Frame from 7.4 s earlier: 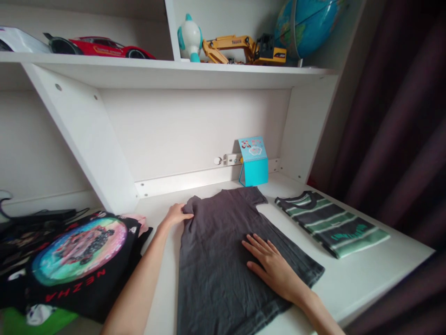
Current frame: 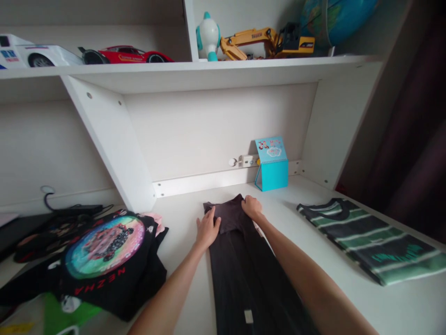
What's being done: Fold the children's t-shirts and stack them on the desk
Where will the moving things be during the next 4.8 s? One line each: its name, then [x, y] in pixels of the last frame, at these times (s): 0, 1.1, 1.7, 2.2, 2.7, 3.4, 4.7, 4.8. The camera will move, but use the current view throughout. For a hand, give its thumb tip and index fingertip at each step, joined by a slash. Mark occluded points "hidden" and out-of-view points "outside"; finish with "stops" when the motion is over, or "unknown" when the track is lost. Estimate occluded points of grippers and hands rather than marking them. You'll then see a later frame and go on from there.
dark gray CHINA print t-shirt: [244, 265] [250, 273] [252, 282] [253, 281] [264, 315] [248, 266] [263, 255] [272, 262]
left hand: [218, 218]/[215, 207] [225, 220]/[217, 206] [224, 211]/[218, 202] outside/[262, 279] unknown
right hand: [243, 204]/[247, 202] [235, 233]/[241, 215] outside/[292, 324] outside/[289, 332] outside [255, 224]/[257, 222] [287, 264]/[275, 251] [288, 283]/[284, 278]

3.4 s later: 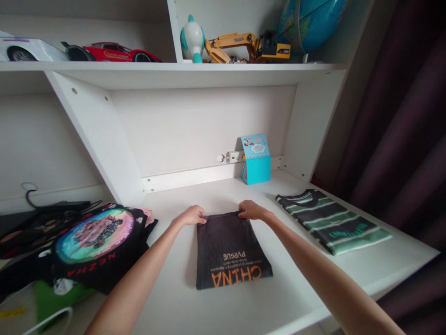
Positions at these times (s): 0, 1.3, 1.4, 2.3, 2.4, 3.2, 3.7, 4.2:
dark gray CHINA print t-shirt: [230, 249] [241, 242] [248, 247] [249, 250] [251, 250] [336, 221] [330, 216] hidden
left hand: [205, 222]/[203, 219] [242, 284]/[249, 269] [224, 253]/[229, 243] [220, 243]/[222, 227] [223, 242]/[221, 226] [305, 219]/[293, 200] [313, 219]/[302, 208] [217, 212]/[217, 201]
right hand: [238, 213]/[239, 212] [260, 244]/[252, 235] [259, 258]/[257, 255] [264, 236]/[267, 229] [265, 236]/[267, 229] [344, 202]/[336, 198] [339, 201]/[333, 199] unknown

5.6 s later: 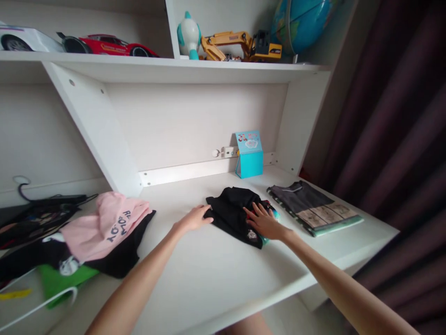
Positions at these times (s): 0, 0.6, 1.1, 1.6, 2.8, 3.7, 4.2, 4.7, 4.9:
black NEZHA print t-shirt: [238, 214] [235, 251] [222, 256] [236, 247] [233, 255] [233, 244] stops
left hand: [213, 218]/[214, 208] [229, 211]/[234, 211] [172, 211]/[166, 209] [131, 171]/[132, 161] [212, 209]/[212, 202] [213, 211]/[211, 202] unknown
right hand: [249, 220]/[245, 207] [244, 220]/[232, 195] [286, 249]/[283, 236] [323, 189]/[312, 188] [241, 201]/[237, 196] [256, 180]/[257, 172] [223, 207]/[225, 196] [216, 221]/[215, 206] [218, 218]/[219, 204]

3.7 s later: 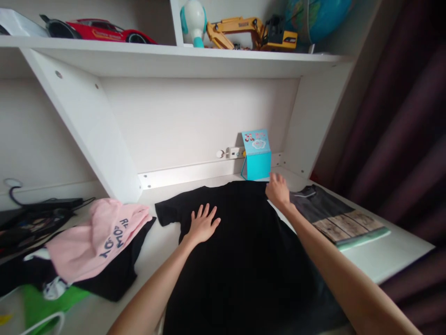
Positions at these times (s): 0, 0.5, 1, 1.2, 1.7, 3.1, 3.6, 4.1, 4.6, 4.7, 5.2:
black NEZHA print t-shirt: [244, 259] [239, 258] [241, 256] [241, 256] [240, 257] [240, 249] [239, 251] [237, 252] [242, 252] stops
right hand: [267, 185]/[268, 175] [230, 214]/[232, 201] [223, 231]/[222, 213] [225, 228]/[225, 210] [242, 230]/[234, 217] [226, 251]/[212, 233] [231, 244]/[218, 229] [233, 223]/[224, 217] [239, 222]/[232, 210] [239, 222]/[232, 210] [236, 227]/[228, 213]

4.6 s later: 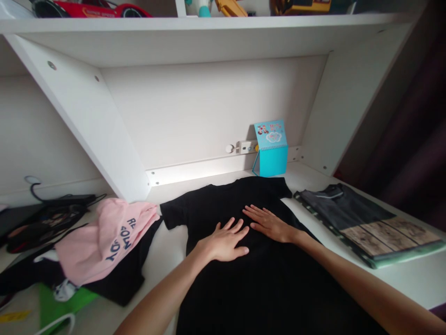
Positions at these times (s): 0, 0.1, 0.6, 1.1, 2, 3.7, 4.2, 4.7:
black NEZHA print t-shirt: [254, 261] [255, 261] [256, 263] [255, 266] [254, 260] [281, 274] [276, 260] [275, 258]
left hand: [249, 251]/[252, 229] [249, 254]/[253, 236] [235, 221]/[239, 210] [234, 223]/[238, 211] [243, 244]/[234, 211] [204, 169]/[201, 172] [220, 180]/[218, 177] [227, 208]/[221, 195]
right hand: [251, 226]/[242, 212] [251, 226]/[243, 211] [248, 232]/[238, 215] [253, 249]/[244, 245] [247, 203]/[247, 192] [275, 334]/outside unknown

